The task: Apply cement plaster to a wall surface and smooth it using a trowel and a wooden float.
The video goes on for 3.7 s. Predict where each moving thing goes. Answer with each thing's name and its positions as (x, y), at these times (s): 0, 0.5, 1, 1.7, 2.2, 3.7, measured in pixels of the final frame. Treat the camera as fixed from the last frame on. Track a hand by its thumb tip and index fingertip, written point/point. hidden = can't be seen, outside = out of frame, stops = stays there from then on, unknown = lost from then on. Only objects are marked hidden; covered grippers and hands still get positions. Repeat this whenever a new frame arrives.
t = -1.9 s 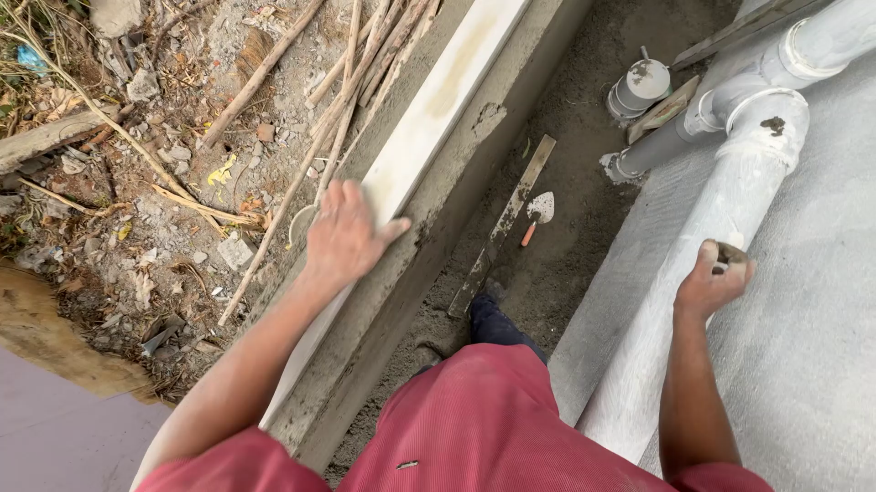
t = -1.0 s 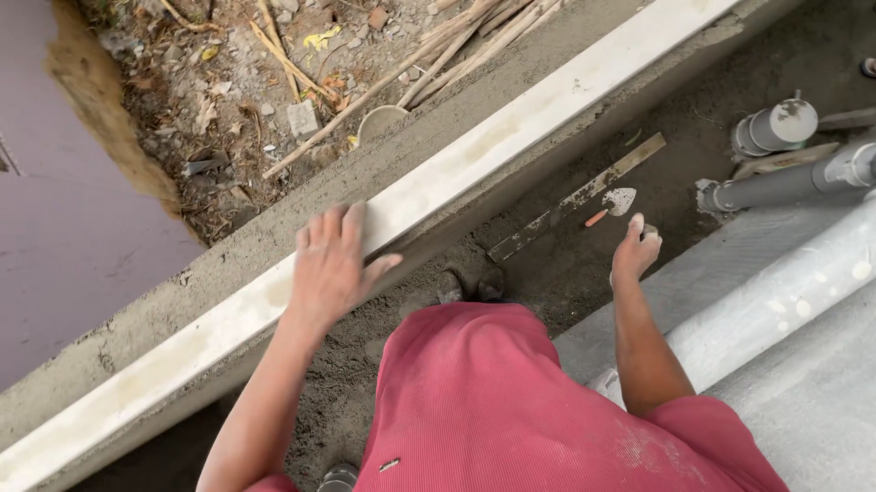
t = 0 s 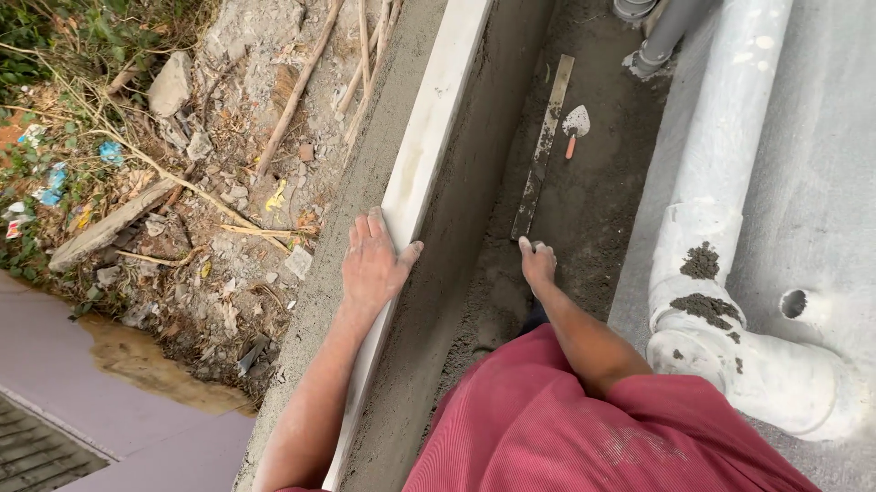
long white straightedge: (408, 198) (404, 210) (402, 215) (334, 423) (311, 372) (372, 261)
left hand: (422, 247)/(372, 213) (415, 266)/(366, 229) (411, 269)/(364, 235) (384, 357)/(335, 331) (362, 321)/(327, 292) (361, 377)/(310, 356)
right hand: (524, 238)/(532, 246) (558, 285)/(574, 289) (556, 278)/(569, 285) (537, 276)/(547, 286) (507, 274)/(515, 286) (519, 311)/(533, 310)

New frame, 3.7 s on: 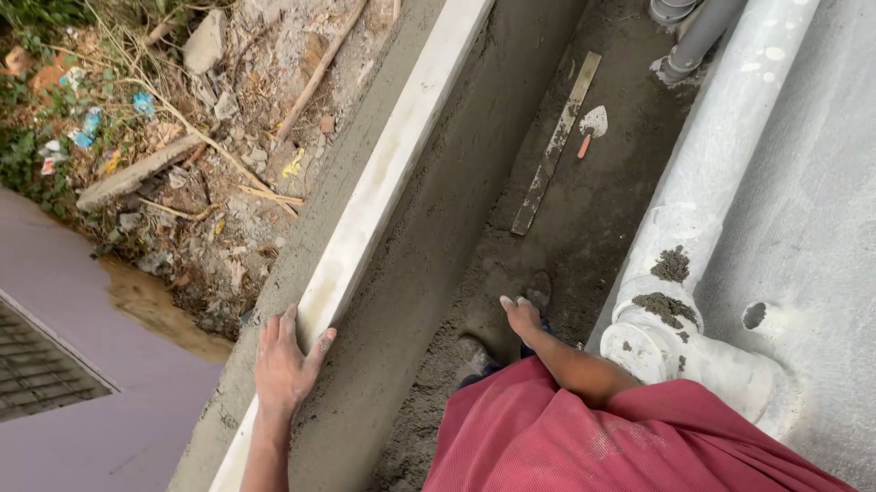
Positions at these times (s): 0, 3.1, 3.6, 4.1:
orange-handled steel trowel: (591, 128) hidden (551, 168) (564, 168)

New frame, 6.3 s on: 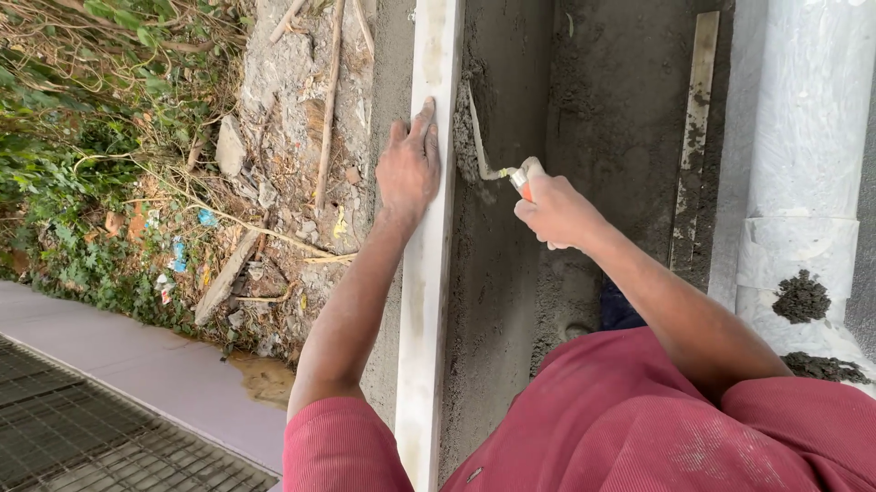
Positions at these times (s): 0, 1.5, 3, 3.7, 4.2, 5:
long white straightedge: (427, 239) (436, 199) (439, 150) (444, 183) (437, 235) (440, 128)
orange-handled steel trowel: (483, 153) (482, 82) outside (500, 71) (493, 165) outside
left hand: (433, 130)/(426, 104) (435, 137)/(431, 115) (441, 145)/(439, 123) (442, 139)/(439, 116) (445, 136)/(441, 110) (439, 146)/(436, 125)
right hand: (525, 206)/(527, 180) (526, 131)/(529, 106) (522, 18)/outside (536, 143)/(533, 123) (532, 224)/(526, 204) outside

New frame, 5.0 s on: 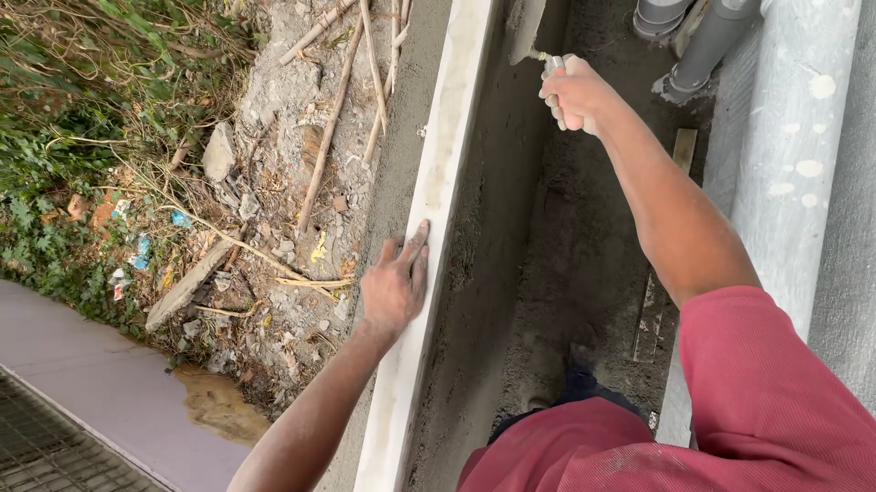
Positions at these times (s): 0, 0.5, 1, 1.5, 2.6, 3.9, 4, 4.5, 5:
long white straightedge: (428, 232) (431, 220) (436, 208) (441, 215) (415, 357) (409, 356) (407, 353) (409, 343) (414, 333)
orange-handled steel trowel: (526, 38) (504, 57) (517, 3) outside (472, 286) (478, 311) (494, 297) (482, 270) (496, 215)
left hand: (425, 251)/(425, 228) (428, 254)/(427, 230) (432, 256)/(432, 230) (437, 257)/(436, 230) (440, 238)/(439, 212) (433, 237)/(432, 213) (432, 238)/(431, 214) (430, 244)/(428, 221) (429, 246)/(427, 223)
right hand: (542, 93)/(548, 78) (534, 122)/(535, 102) (549, 67)/(553, 48) (548, 62)/(552, 45) (499, 354)/(501, 327) (504, 382)/(502, 357) (513, 363)/(510, 340) (513, 332)/(514, 306) (517, 272)/(517, 248)

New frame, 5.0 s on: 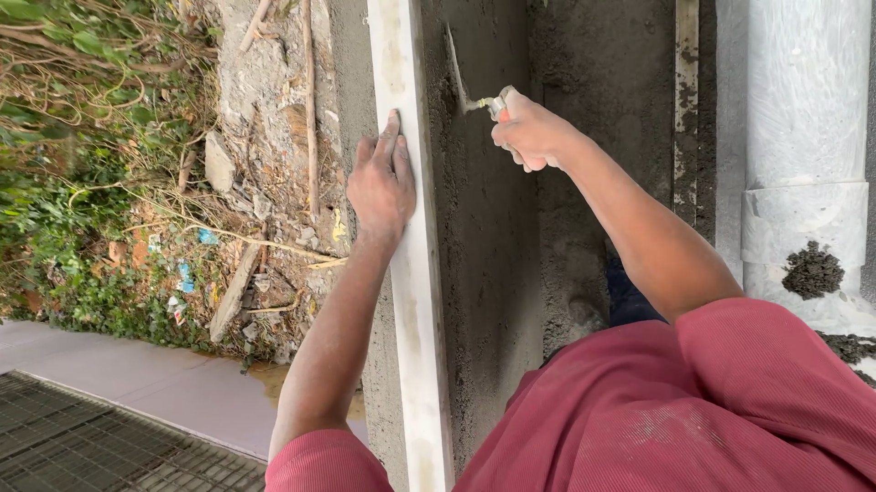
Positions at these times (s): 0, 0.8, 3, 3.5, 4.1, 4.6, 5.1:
long white straightedge: (413, 239) (415, 262) hidden hidden (395, 259) (422, 361) (422, 384)
orange-handled steel trowel: (461, 86) (452, 197) hidden (566, 239) (569, 227) (677, 258) (577, 340)
right hand: (500, 142)/(496, 119) (505, 265)/(499, 235) (621, 239)/(624, 244) (561, 239)/(568, 241) (569, 252)/(563, 252) (638, 321)/(643, 282) (554, 416)/(547, 380)

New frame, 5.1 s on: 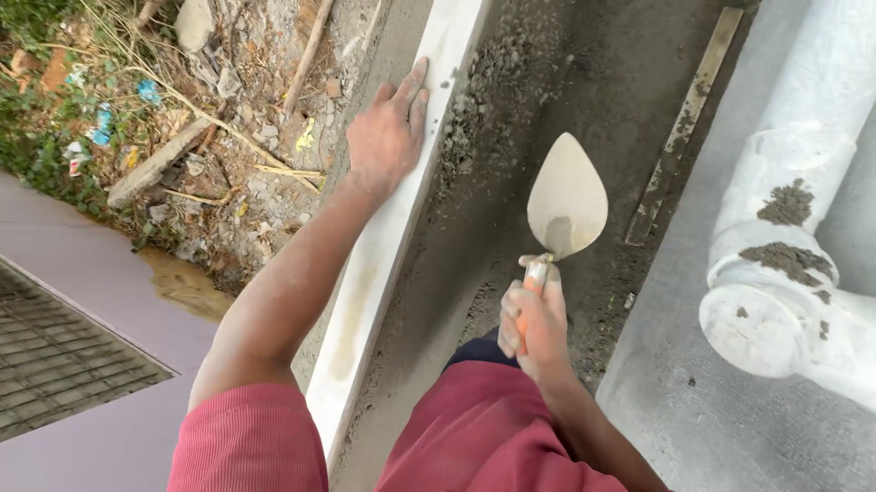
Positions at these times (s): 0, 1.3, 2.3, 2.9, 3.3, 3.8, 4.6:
long white straightedge: (386, 225) (391, 211) (379, 243) (377, 252) (379, 251) (387, 231) (390, 224)
orange-handled steel trowel: (564, 216) (470, 98) (468, 205) (456, 226) (440, 193) (492, 121) (507, 89)
right hand: (513, 283)/(515, 255) (499, 168)/(515, 152) (478, 275)/(490, 256) (479, 305)/(485, 263) (465, 264)/(472, 227) (505, 180)/(509, 159) (519, 150)/(520, 134)

